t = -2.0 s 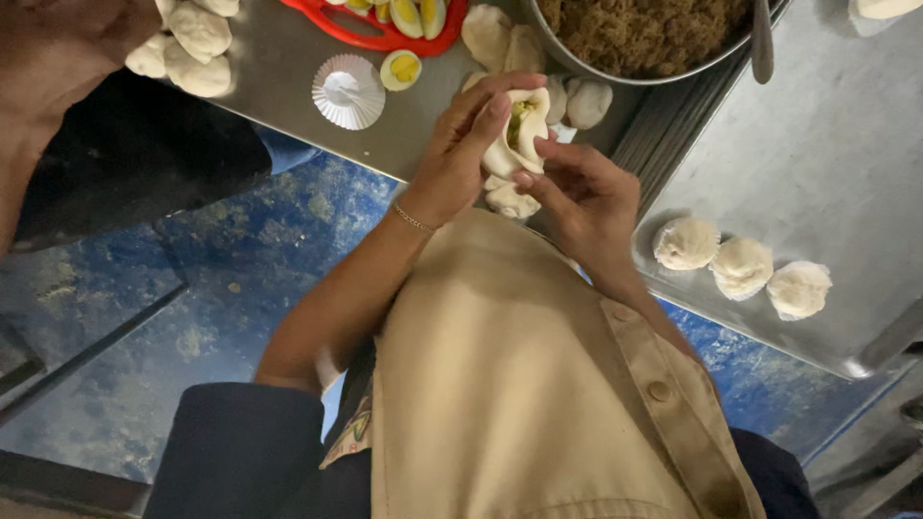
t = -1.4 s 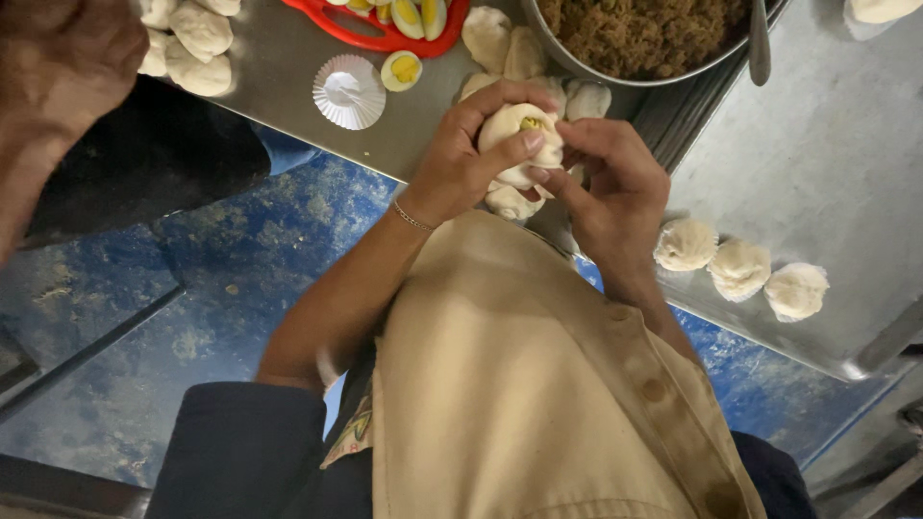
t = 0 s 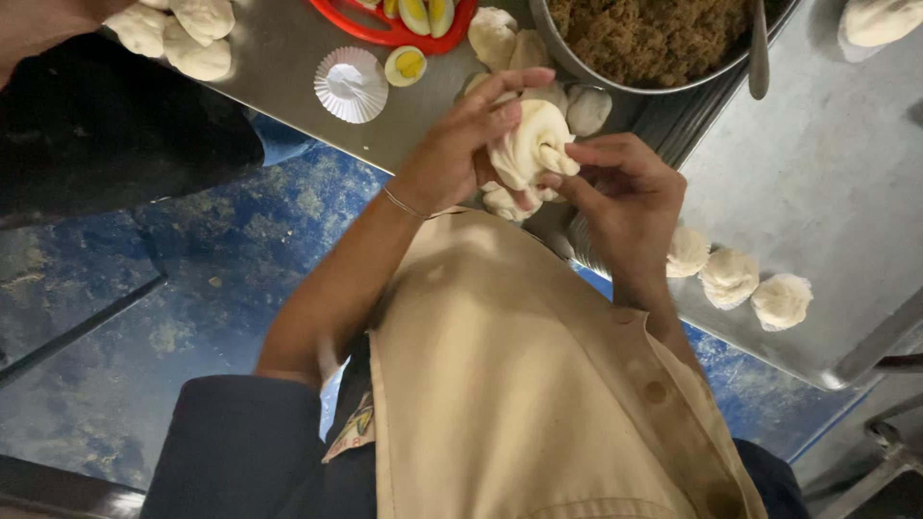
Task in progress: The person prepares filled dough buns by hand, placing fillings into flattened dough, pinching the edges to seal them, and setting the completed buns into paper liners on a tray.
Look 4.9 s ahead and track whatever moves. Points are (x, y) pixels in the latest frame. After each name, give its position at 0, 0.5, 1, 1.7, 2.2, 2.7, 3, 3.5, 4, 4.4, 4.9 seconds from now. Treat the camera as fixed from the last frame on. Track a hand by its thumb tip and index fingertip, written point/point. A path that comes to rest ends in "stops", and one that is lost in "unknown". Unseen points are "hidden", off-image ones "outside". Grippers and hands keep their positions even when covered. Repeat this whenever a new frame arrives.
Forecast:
filled dough bun: (532, 143) (525, 163) (526, 147) (522, 155) (526, 164) (533, 150) (532, 158) (530, 181) (532, 172) (520, 154) (299, 115)
left hand: (507, 107)/(534, 96) (528, 100)/(553, 137) (514, 117)/(553, 101) (499, 127)/(538, 124) (505, 112)/(541, 141) (513, 114)/(559, 106) (514, 103)/(573, 129) (543, 111)/(571, 180) (545, 108)/(576, 175) (511, 94)/(556, 130) (255, 162)/(298, 155)
right hand: (552, 180)/(569, 152) (538, 195)/(559, 154) (544, 188)/(571, 131) (537, 196)/(569, 133) (529, 183)/(548, 162) (556, 166)/(576, 151) (544, 174)/(555, 153) (550, 208)/(552, 153) (602, 161)/(613, 102) (501, 230)/(555, 131) (294, 141)/(267, 86)

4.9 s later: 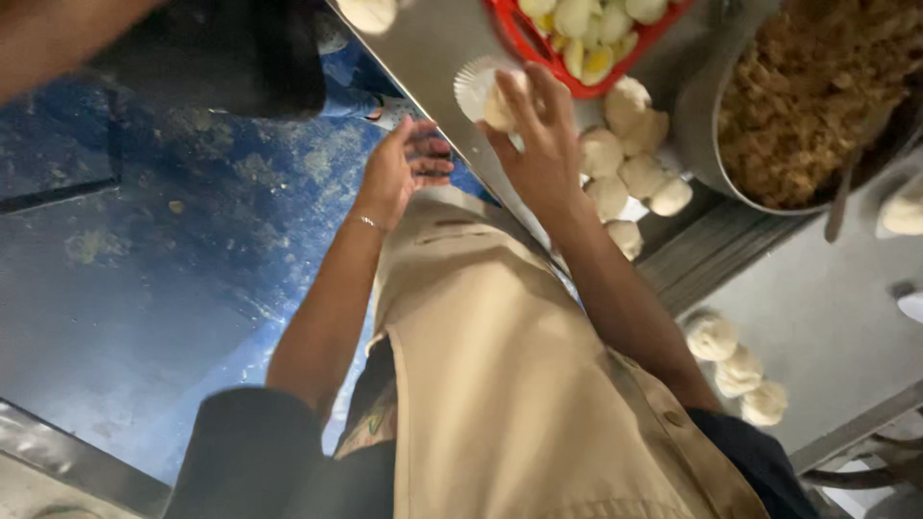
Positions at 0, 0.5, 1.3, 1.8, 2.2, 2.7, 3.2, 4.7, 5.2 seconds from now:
filled dough bun: (505, 104) (464, 26) (484, 121) (655, 379) (704, 481) outside outside hidden hidden
white paper liner: (482, 88) (505, 67) (502, 168) (582, 334) (623, 413) (694, 478) (728, 488) hidden hidden
piece of dough: hidden hidden (478, 237) (478, 237) (478, 237) (478, 237) (478, 237) (513, 246) (540, 315)
left hand: (405, 117)/(438, 126) (404, 46)/(432, 50) (497, 71)/(548, 120) (638, 309)/(654, 333) (694, 413)/(703, 434) (758, 468)/(745, 454) (671, 458)/(721, 410) (509, 265)/(523, 232) (508, 334)/(550, 269)
right hand: (480, 121)/(499, 68) (469, 53)/(498, 1) (467, 197)/(562, 130) (611, 357)/(630, 352) (687, 470)/(731, 456) (722, 514)/(801, 505) (713, 492)/(798, 499) (567, 342)/(576, 343) (535, 333)/(558, 312)

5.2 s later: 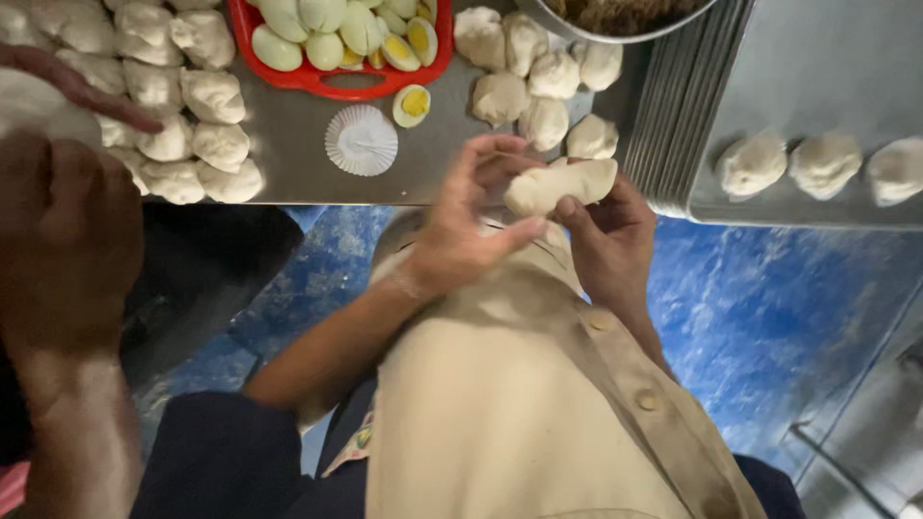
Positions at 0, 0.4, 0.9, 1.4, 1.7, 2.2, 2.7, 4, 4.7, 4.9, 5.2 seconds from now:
piece of dough: (560, 186) (635, 127) (792, 23) (822, 29) (786, 26) (742, 75) (576, 111) (530, 96) (708, 54) (805, 20) (752, 40)
left hand: (540, 229)/(520, 143) (607, 57)/(713, 49) outside (878, 17)/outside (811, 14)/(771, 3) (743, 101)/(761, 56) (573, 123)/(550, 94) (531, 87)/(525, 75) outside outside outside
right hand: (566, 205)/(573, 168) (652, 137)/(684, 81) (802, 92)/(868, 30) (874, 44)/(822, 8) (815, 35)/(794, 1) (772, 71)/(770, 37) (607, 106)/(606, 77) (598, 114)/(584, 102) (735, 84)/(738, 45) (853, 14)/outside (786, 35)/outside

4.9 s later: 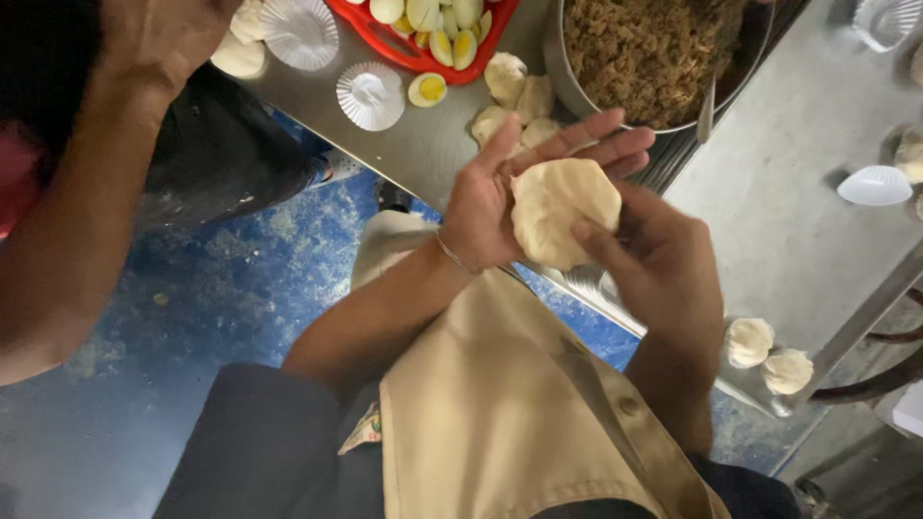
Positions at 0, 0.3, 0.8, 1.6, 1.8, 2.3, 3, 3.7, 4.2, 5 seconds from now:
piece of dough: (564, 211) (532, 205) (547, 194) (553, 211) (544, 203) (526, 187) (590, 201) (588, 201) (554, 226) (520, 119)
left hand: (511, 111)/(611, 124) (528, 115)/(623, 135) (520, 113)/(604, 115) (517, 94)/(626, 150) (470, 196)/(550, 75) (479, 92)/(583, 109) (524, 102)/(586, 121) (582, 220)/(645, 137) (562, 234)/(630, 142) (532, 113)/(530, 100)
right hand: (577, 220)/(582, 181) (544, 211)/(544, 167) (532, 281)/(555, 166) (561, 245)/(611, 124) (517, 211)/(579, 107) (545, 159)/(577, 104) (543, 178)/(576, 89) (563, 201)/(559, 162) (557, 208)/(552, 165) (602, 197)/(614, 177)

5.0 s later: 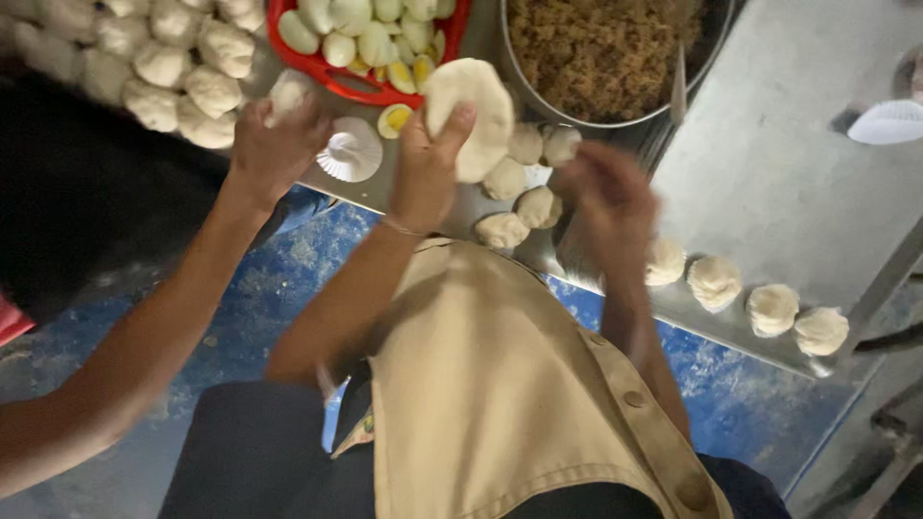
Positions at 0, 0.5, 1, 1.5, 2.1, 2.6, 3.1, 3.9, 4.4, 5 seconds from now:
piece of dough: (469, 118) (464, 149) (443, 151) (461, 147) (475, 110) (531, 107) (531, 104) (490, 115) (508, 115) (502, 113)
metal spoon: (679, 61) (699, 75) (652, 95) (601, 117) (612, 109) (622, 102) (579, 115) (613, 88) (621, 115) (622, 112)
left hand: (476, 111)/(474, 96) (463, 147)/(472, 137) (454, 165)/(448, 139) (475, 169)/(462, 125) (467, 118)/(481, 113) (490, 77)/(530, 81) (504, 76)/(537, 77) (471, 98)/(491, 91) (485, 97)/(507, 90) (479, 95)/(504, 90)
right hand: (575, 169)/(581, 146) (717, 113)/(727, 91) (714, 140)/(727, 103) (605, 140)/(602, 122) (625, 133)/(616, 120) (645, 164)/(642, 139) (591, 196)/(593, 155) (614, 136)/(611, 108) (639, 141)/(626, 126) (643, 139)/(637, 123)

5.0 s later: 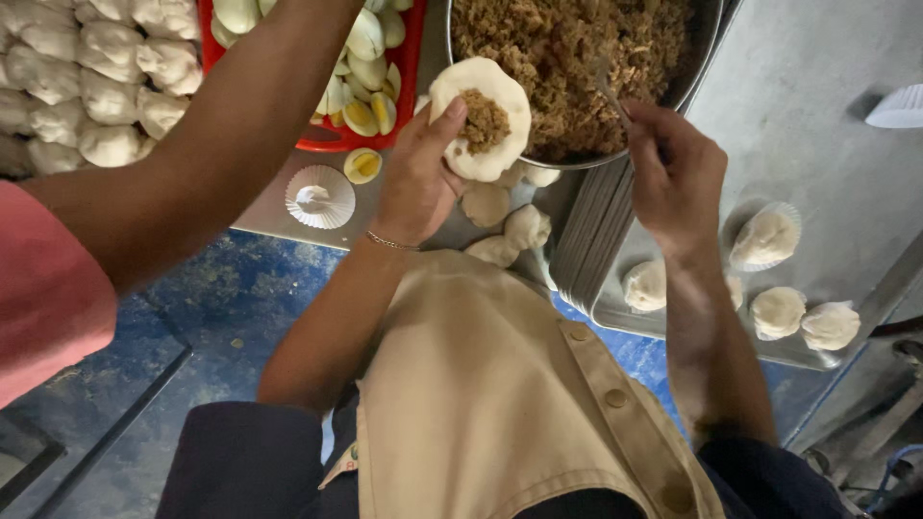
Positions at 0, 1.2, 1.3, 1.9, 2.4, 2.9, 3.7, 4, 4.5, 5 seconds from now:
piece of dough: (480, 118) (514, 116) (511, 114) (476, 118) (229, 202) (221, 218) (229, 191) (255, 178) (296, 173) (303, 181)
metal spoon: (614, 98) (562, 134) (570, 128) (593, 101) (529, 90) stops
boiled egg wedge: (365, 167) (365, 167) (365, 167) (365, 167) (365, 167) (359, 142) (343, 152) (331, 147) (279, 170) (294, 188)
left hand: (452, 104)/(481, 92) (489, 92)/(520, 82) (479, 86)/(511, 77) (474, 112)/(483, 90) (178, 207)/(218, 172) (180, 215)/(212, 188) (193, 179)/(231, 162) (224, 165)/(261, 149) (282, 166)/(309, 147) (289, 170)/(313, 147)
right hand: (642, 124)/(635, 105) (584, 198)/(579, 163) (595, 201)/(591, 164) (605, 138)/(613, 110) (415, 182)/(415, 168) (348, 141)/(361, 136) (336, 143)/(342, 130) (342, 157)/(353, 135) (294, 199)/(274, 187) (309, 215)/(300, 190)

